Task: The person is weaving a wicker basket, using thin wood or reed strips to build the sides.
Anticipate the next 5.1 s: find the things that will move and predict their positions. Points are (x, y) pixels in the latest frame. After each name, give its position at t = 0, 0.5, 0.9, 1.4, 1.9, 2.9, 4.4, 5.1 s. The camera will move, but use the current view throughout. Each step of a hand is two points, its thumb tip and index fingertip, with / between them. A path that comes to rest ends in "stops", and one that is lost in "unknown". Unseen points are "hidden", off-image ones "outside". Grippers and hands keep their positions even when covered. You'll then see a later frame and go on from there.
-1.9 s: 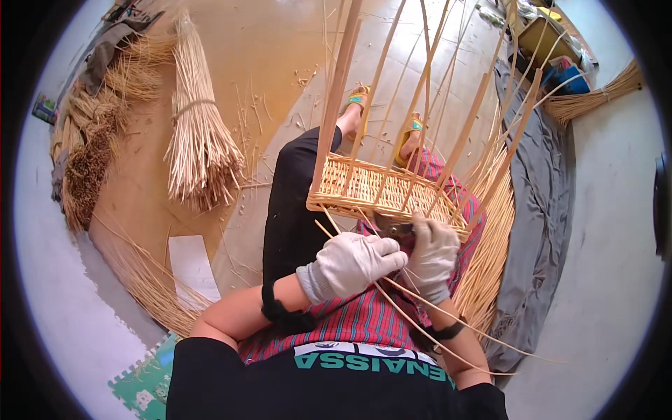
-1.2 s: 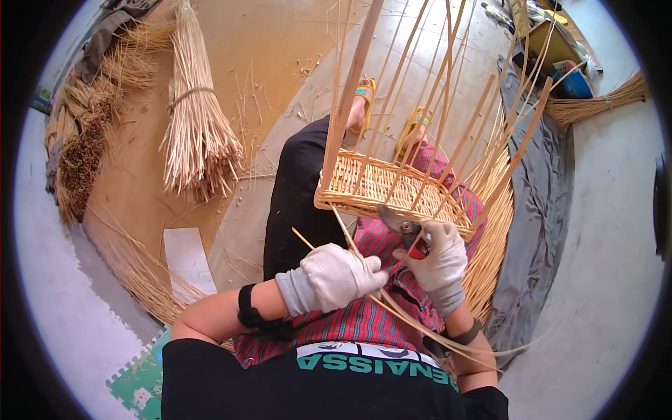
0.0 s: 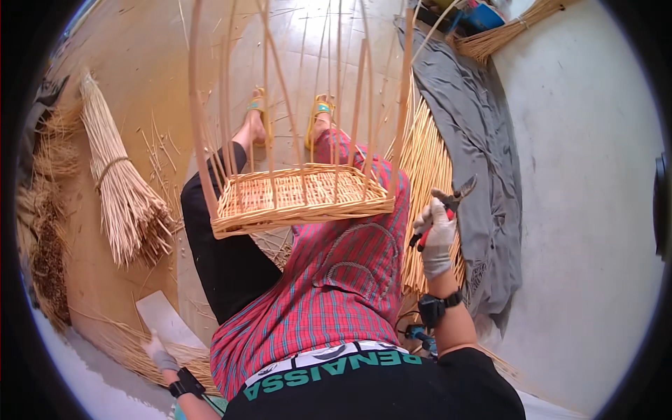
wicker basket with upright stakes: (301, 195) (287, 187) (310, 217) (305, 181) (295, 184) (297, 183) (291, 184) (307, 185)
red-handled pruning shears: (446, 210) (428, 222) (451, 181) (413, 200) (351, 306) (342, 256) hidden hidden
left hand: (151, 325)/(145, 328) (403, 182)/(395, 168) (342, 297)/(348, 272) (259, 222)/(260, 205) (313, 257)/(317, 241) (181, 249)/(182, 237) (200, 195)/(232, 175) (291, 229)/(292, 201)
right hand: (436, 198)/(434, 191) (406, 223)/(410, 214) (428, 194)/(422, 181) (378, 214)/(382, 198) (367, 290)/(359, 278) (348, 268)/(352, 243) (339, 199)/(378, 155) (365, 191)/(374, 169)

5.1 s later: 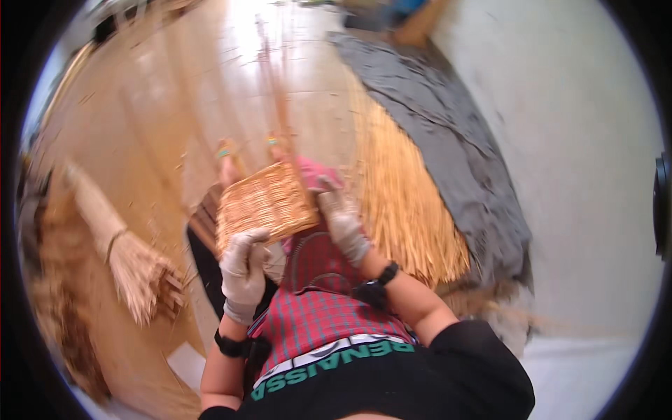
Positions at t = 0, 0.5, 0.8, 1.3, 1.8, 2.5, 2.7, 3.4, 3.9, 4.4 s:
wicker basket with upright stakes: (266, 206) (283, 204) (283, 256) (280, 214) (245, 220) (262, 212) (266, 212) (256, 214) stops
blue and white tape measure: hidden hidden hidden hidden hidden hidden hidden (373, 224) (338, 164) (340, 222)
left hand: (258, 244)/(252, 221) (253, 245)/(248, 223) (232, 327)/(218, 311) (209, 256)/(202, 246) (190, 243)/(173, 229) (264, 254)/(254, 224) (283, 251)/(265, 223) (261, 222)/(257, 220) (283, 240)/(278, 228) (279, 230)/(283, 210)
right hand: (318, 197)/(321, 175) (333, 186)/(335, 172) (329, 179)/(335, 165) (338, 175)/(321, 178) (358, 310)/(354, 305) (375, 296)/(384, 293) (388, 281)/(384, 287) (361, 217)/(362, 220) (328, 133)/(322, 155) (327, 195)/(325, 213)

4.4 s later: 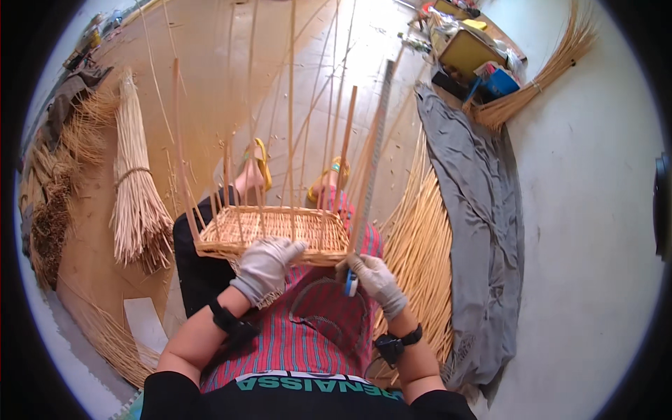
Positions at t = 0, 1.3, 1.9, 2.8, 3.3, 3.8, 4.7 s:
left hand: (290, 261)/(303, 244) (292, 236)/(306, 208) (293, 235)/(305, 209) (293, 237)/(307, 212) (293, 238)/(307, 213) (291, 237)/(307, 213) (294, 239)/(307, 220)
right hand: (351, 252)/(341, 266) (349, 248)/(338, 268) (349, 248)/(337, 268) (349, 249)/(338, 268) (349, 250)/(338, 269) (348, 251)/(338, 269) (360, 252)/(350, 254)

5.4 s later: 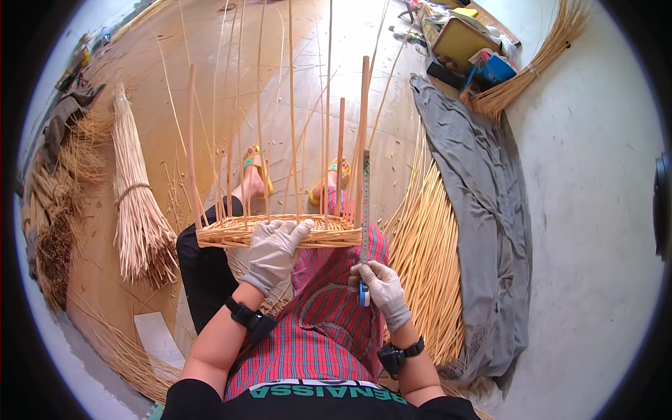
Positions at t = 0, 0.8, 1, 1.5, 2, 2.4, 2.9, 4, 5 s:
blue and white tape measure: (363, 294) (359, 286) (358, 282) (356, 277) (355, 280) (356, 281) (348, 285) (346, 287) (375, 215)
left hand: (297, 245)/(310, 222) (299, 246)/(309, 221) (300, 247)/(309, 222) (299, 248)/(309, 225) (296, 251)/(308, 231) (297, 252)/(306, 237) (296, 256)/(301, 243) (353, 183)/(348, 162) (352, 158)/(362, 155)
right hand: (361, 266)/(353, 270) (357, 258)/(350, 262) (357, 254)/(349, 257) (356, 249)/(347, 253) (353, 252)/(345, 257) (354, 253)/(345, 258) (347, 256)/(339, 262) (343, 260)/(336, 269) (374, 180)/(363, 191)

